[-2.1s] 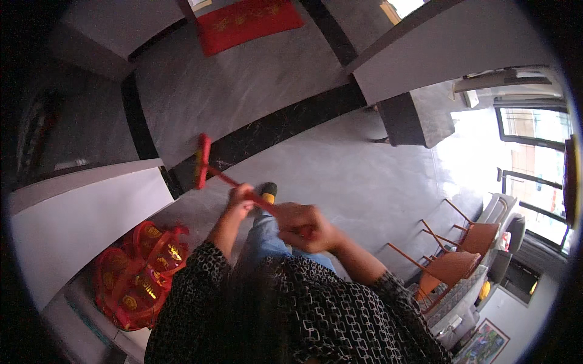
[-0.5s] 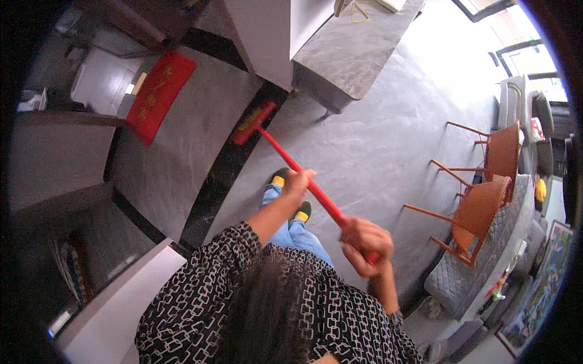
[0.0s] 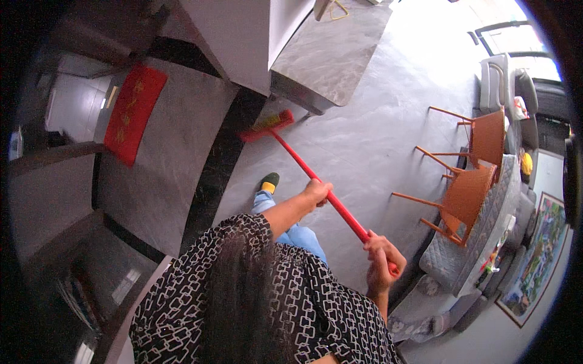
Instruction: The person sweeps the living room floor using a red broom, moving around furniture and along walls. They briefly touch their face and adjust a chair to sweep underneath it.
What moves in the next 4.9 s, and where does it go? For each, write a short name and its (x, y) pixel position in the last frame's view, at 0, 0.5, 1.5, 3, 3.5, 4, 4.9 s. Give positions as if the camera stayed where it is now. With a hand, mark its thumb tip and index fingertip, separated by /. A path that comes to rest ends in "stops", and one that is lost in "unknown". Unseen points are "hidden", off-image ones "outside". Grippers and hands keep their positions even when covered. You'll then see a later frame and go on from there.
red broom: (315, 179) (320, 173) (417, 196) (432, 251) (459, 182) (442, 217) (450, 211)
left hand: (331, 186)/(328, 193) (324, 178)/(321, 184) (409, 203)/(405, 206) (402, 237)/(399, 238) (428, 177)/(427, 173) (410, 229)/(408, 226) (427, 217)/(426, 214)
right hand: (376, 249)/(372, 254) (363, 251)/(366, 255) (442, 265)/(450, 264) (457, 251)/(448, 261) (478, 219)/(472, 229) (475, 236)/(474, 242) (470, 220)/(473, 229)

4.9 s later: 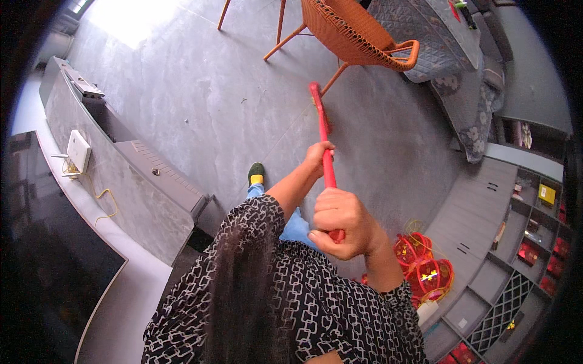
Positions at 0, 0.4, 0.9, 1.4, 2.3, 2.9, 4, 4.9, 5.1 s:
red broom: (326, 153) (266, 131) (245, 123) (256, 107) (266, 70) (271, 59) (295, 84) (396, 75) (362, 61)
empty orange wicker chair: (355, 36) (355, 36) (355, 36) (351, 31) (390, 98) (416, 112) (444, 116) (439, 108) (439, 108)
left hand: (334, 147)/(330, 147) (273, 130)/(270, 132) (251, 109)/(254, 115) (251, 96)/(261, 101) (259, 59)/(266, 62) (272, 54)/(273, 57) (294, 74)/(302, 77) (389, 95)/(387, 98) (352, 80)/(351, 84)
right hand: (319, 235)/(340, 231) (314, 240)/(332, 234) (386, 132)/(402, 107) (354, 47)/(361, 57) (431, 170)/(431, 154) (393, 116)/(408, 105) (444, 130)/(451, 127) (448, 94)/(452, 95) (428, 78)/(429, 83)

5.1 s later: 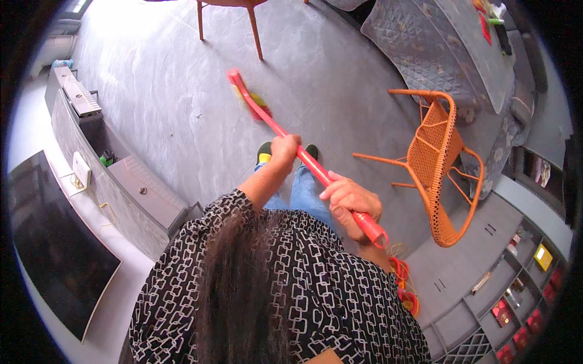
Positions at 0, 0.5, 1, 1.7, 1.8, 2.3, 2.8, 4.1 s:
red broom: (288, 139) (335, 165) (264, 146) (256, 114) (232, 104) (314, 110) (340, 62) outside
left hand: (297, 140)/(295, 145) (360, 170)/(358, 172) (280, 145)/(281, 150) (276, 105)/(275, 107) (250, 96)/(249, 98) (341, 111)/(337, 118) (342, 72)/(341, 76) (404, 24)/(402, 25)
right hand: (333, 210)/(341, 210) (356, 303)/(367, 294) (342, 220)/(342, 220) (278, 159)/(286, 161) (264, 147)/(269, 150) (423, 187)/(406, 191) (428, 114)/(425, 114) outside

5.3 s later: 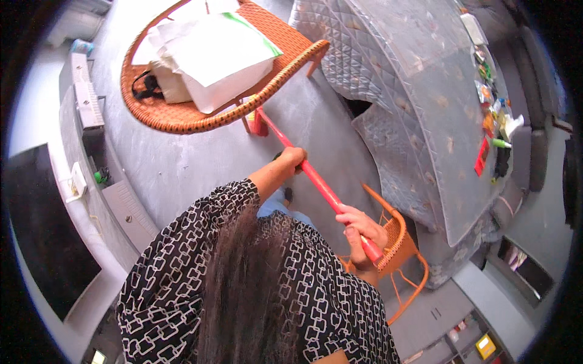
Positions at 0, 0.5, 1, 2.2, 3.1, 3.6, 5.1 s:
red broom: (295, 154) (273, 204) (192, 237) (174, 248) (171, 246) (166, 243) (187, 277)
orange wicker chair with white bags: (219, 66) (219, 66) (219, 66) (274, 120) (317, 182) (312, 182) (235, 117)
left hand: (310, 154)/(307, 158) (280, 195)/(277, 200) (192, 237)/(197, 241) (167, 250)/(175, 252) (167, 240)/(173, 245) (165, 240)/(170, 244) (198, 256)/(200, 257)
right hand: (352, 228)/(353, 228) (333, 280)/(350, 249) (256, 168)/(267, 132) (281, 212)/(296, 201) (303, 264)/(319, 254) (305, 260)/(317, 253) (177, 297)/(182, 295)

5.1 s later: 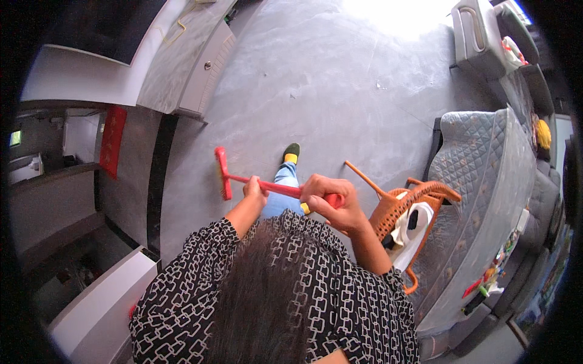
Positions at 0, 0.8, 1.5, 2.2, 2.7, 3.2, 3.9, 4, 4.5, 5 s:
red broom: (259, 184) (299, 62) (365, 39) (313, 34) outside (269, 28) outside outside (290, 24) outside
left hand: (257, 175)/(257, 178) (321, 80)/(317, 85) (366, 60)/(364, 62) (316, 54)/(315, 58) outside/(328, 0) (281, 49)/(280, 51) outside outside (293, 47)/(291, 48) outside
right hand: (308, 201)/(315, 204) (358, 68)/(373, 70) (416, 25)/(425, 30) (375, 8)/(381, 14) outside outside outside outside outside/(341, 5) outside

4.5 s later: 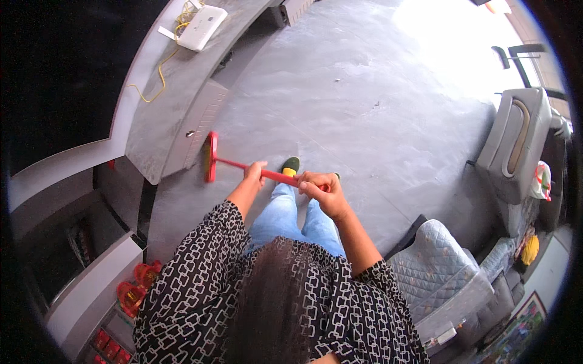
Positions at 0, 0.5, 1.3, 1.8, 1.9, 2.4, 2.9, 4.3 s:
red broom: (257, 170) (388, 142) (292, 91) (385, 20) (382, 25) (385, 95) (370, 253) (374, 109)
left hand: (268, 166)/(265, 168) (396, 148)/(390, 151) (301, 103)/(298, 106) (395, 60)/(386, 57) (393, 70)/(383, 67) (373, 122)/(366, 120) (359, 251)/(350, 249) (348, 144)/(344, 142)
right hand: (305, 188)/(312, 197) (438, 266)/(446, 263) (362, 97)/(364, 113) (439, 40)/(450, 55) (463, 64)/(468, 82) (384, 192)/(396, 217) outside (404, 118)/(381, 144)

